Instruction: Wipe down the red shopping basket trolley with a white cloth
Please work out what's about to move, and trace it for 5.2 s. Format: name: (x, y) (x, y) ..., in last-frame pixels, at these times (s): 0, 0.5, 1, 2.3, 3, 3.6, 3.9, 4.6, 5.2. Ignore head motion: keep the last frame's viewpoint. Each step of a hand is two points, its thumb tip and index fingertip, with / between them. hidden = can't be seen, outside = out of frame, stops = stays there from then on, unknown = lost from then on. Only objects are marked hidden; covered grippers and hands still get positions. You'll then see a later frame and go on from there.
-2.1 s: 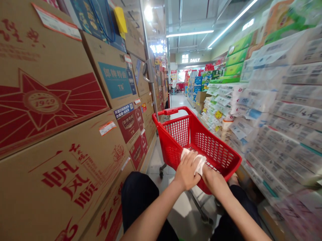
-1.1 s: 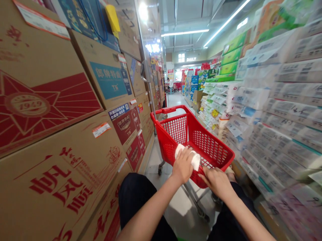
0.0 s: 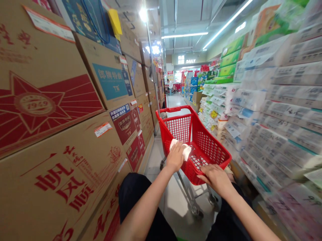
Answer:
white cloth: (181, 149) (185, 154) (189, 164) (217, 176) (220, 173) (220, 171) (218, 167) (220, 163) (218, 165)
left hand: (183, 157)/(188, 148) (186, 163)/(192, 152) (191, 174)/(197, 160) (200, 165)/(204, 158) (187, 167)/(193, 163) (187, 165)/(191, 162) (205, 177)/(203, 168) (198, 176)/(198, 170) (196, 179)/(198, 171)
right hand: (201, 175)/(203, 173) (197, 172)/(198, 171) (197, 172)/(197, 172) (218, 175)/(214, 165) (218, 168)/(215, 165) (212, 170)/(211, 169) (209, 167)/(209, 168) (216, 171)/(212, 159) (217, 171)/(212, 160)

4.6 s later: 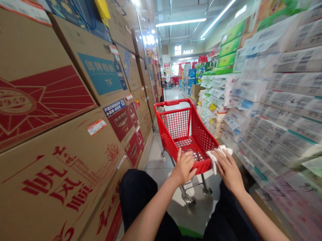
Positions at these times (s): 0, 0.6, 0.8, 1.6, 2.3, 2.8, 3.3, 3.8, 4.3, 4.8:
red shopping basket trolley: (186, 138) (186, 138) (186, 138) (182, 140) (182, 141) (178, 139) (187, 138) (196, 136) (203, 137) (203, 136)
white cloth: (219, 156) (217, 158) (205, 163) (205, 164) (208, 167) (193, 160) (194, 152) (186, 154) (191, 150) (197, 147)
left hand: (197, 170)/(197, 164) (196, 173)/(198, 165) (195, 173)/(198, 165) (183, 165)/(180, 168) (197, 177)/(194, 167) (180, 161)/(179, 161) (175, 150)/(171, 157) (176, 144)/(177, 148) stops
right hand: (216, 164)/(212, 153) (216, 164)/(211, 154) (203, 170)/(198, 159) (204, 169)/(200, 160) (209, 165)/(202, 157) (195, 160)/(189, 154) (196, 151)/(191, 145) (189, 159)/(181, 151) (189, 156)/(185, 146) (197, 153)/(189, 144)

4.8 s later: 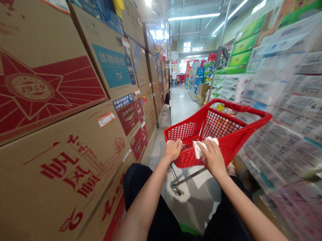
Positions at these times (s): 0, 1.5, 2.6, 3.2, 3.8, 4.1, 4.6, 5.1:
red shopping basket trolley: (211, 136) (209, 137) (207, 140) (206, 140) (205, 138) stops
white cloth: (204, 147) (201, 147) (227, 140) (223, 143) (218, 143) (204, 148) (195, 151) (202, 149)
left hand: (181, 142)/(181, 146) (195, 148)/(190, 140) (187, 150)/(183, 151) (188, 151)/(185, 153) (192, 152)/(191, 146) (193, 154)/(192, 144) (187, 155)/(182, 144) (190, 156)/(183, 144)
right hand: (204, 153)/(196, 143) (208, 152)/(199, 143) (230, 145)/(220, 135) (225, 148)/(216, 138) (221, 149)/(212, 138) (210, 153)/(200, 143) (200, 157)/(191, 147) (206, 154)/(197, 145)

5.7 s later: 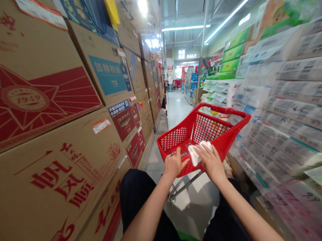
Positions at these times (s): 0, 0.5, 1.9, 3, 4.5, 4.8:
red shopping basket trolley: (199, 140) (196, 140) (189, 138) (187, 137) (188, 138) (190, 139)
white cloth: (199, 151) (202, 149) (188, 159) (194, 155) (213, 156) (205, 158)
left hand: (187, 160)/(178, 148) (186, 160)/(177, 149) (185, 165)/(183, 151) (186, 158)/(183, 152) (193, 161)/(191, 143) (196, 161)/(196, 144)
right hand: (204, 158)/(195, 147) (208, 155)/(198, 145) (193, 166)/(183, 157) (197, 162)/(189, 152) (215, 165)/(205, 152) (208, 167)/(198, 154)

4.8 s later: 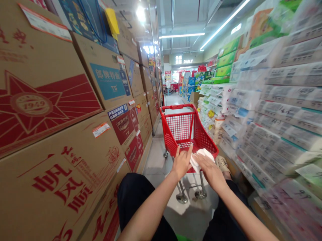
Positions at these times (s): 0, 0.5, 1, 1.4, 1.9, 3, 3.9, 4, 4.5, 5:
white cloth: (202, 159) (204, 159) (205, 159) (204, 162) (213, 159) (218, 158) (221, 155) (208, 152) (219, 151) (207, 151)
left hand: (193, 163)/(193, 146) (196, 164)/(195, 147) (191, 165)/(188, 151) (197, 166)/(194, 150) (196, 164)/(202, 150) (183, 156)/(191, 143) (184, 156)/(189, 141) (187, 155)/(190, 141) (189, 155)/(191, 141) (180, 153)/(187, 139)
right hand: (205, 167)/(195, 156) (203, 168)/(195, 157) (205, 167)/(197, 155) (203, 168)/(199, 157) (203, 162)/(201, 154) (218, 161)/(215, 151) (210, 160)/(212, 149) (200, 160)/(201, 148) (213, 156)/(216, 145) (203, 155)/(203, 144)

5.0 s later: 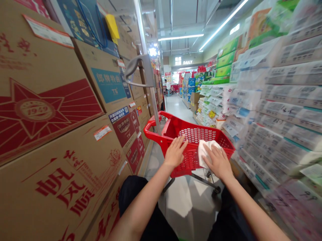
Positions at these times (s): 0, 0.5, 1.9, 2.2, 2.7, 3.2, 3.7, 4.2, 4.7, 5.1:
red shopping basket trolley: (190, 147) (192, 146) (196, 148) (195, 147) (196, 150) (195, 150) (197, 150) (195, 149) stops
white cloth: (209, 152) (192, 146) (190, 145) (194, 149) (210, 153) (203, 152) (195, 149) (220, 154) (213, 153) (212, 153)
left hand: (182, 154)/(188, 141) (180, 151)/(184, 136) (179, 149)/(181, 138) (177, 148)/(182, 138) (181, 152)/(185, 138) (176, 149)/(183, 140) (181, 151)/(184, 140) (181, 153)/(184, 141) (182, 153)/(186, 141) (191, 155)/(196, 144)
right hand: (204, 157)/(204, 145) (185, 156)/(185, 141) (184, 157)/(183, 140) (192, 160)/(190, 143) (201, 161)/(203, 145) (202, 162)/(199, 145) (190, 161)/(190, 143) (213, 164)/(214, 147) (207, 163)/(206, 146) (209, 163)/(207, 147)

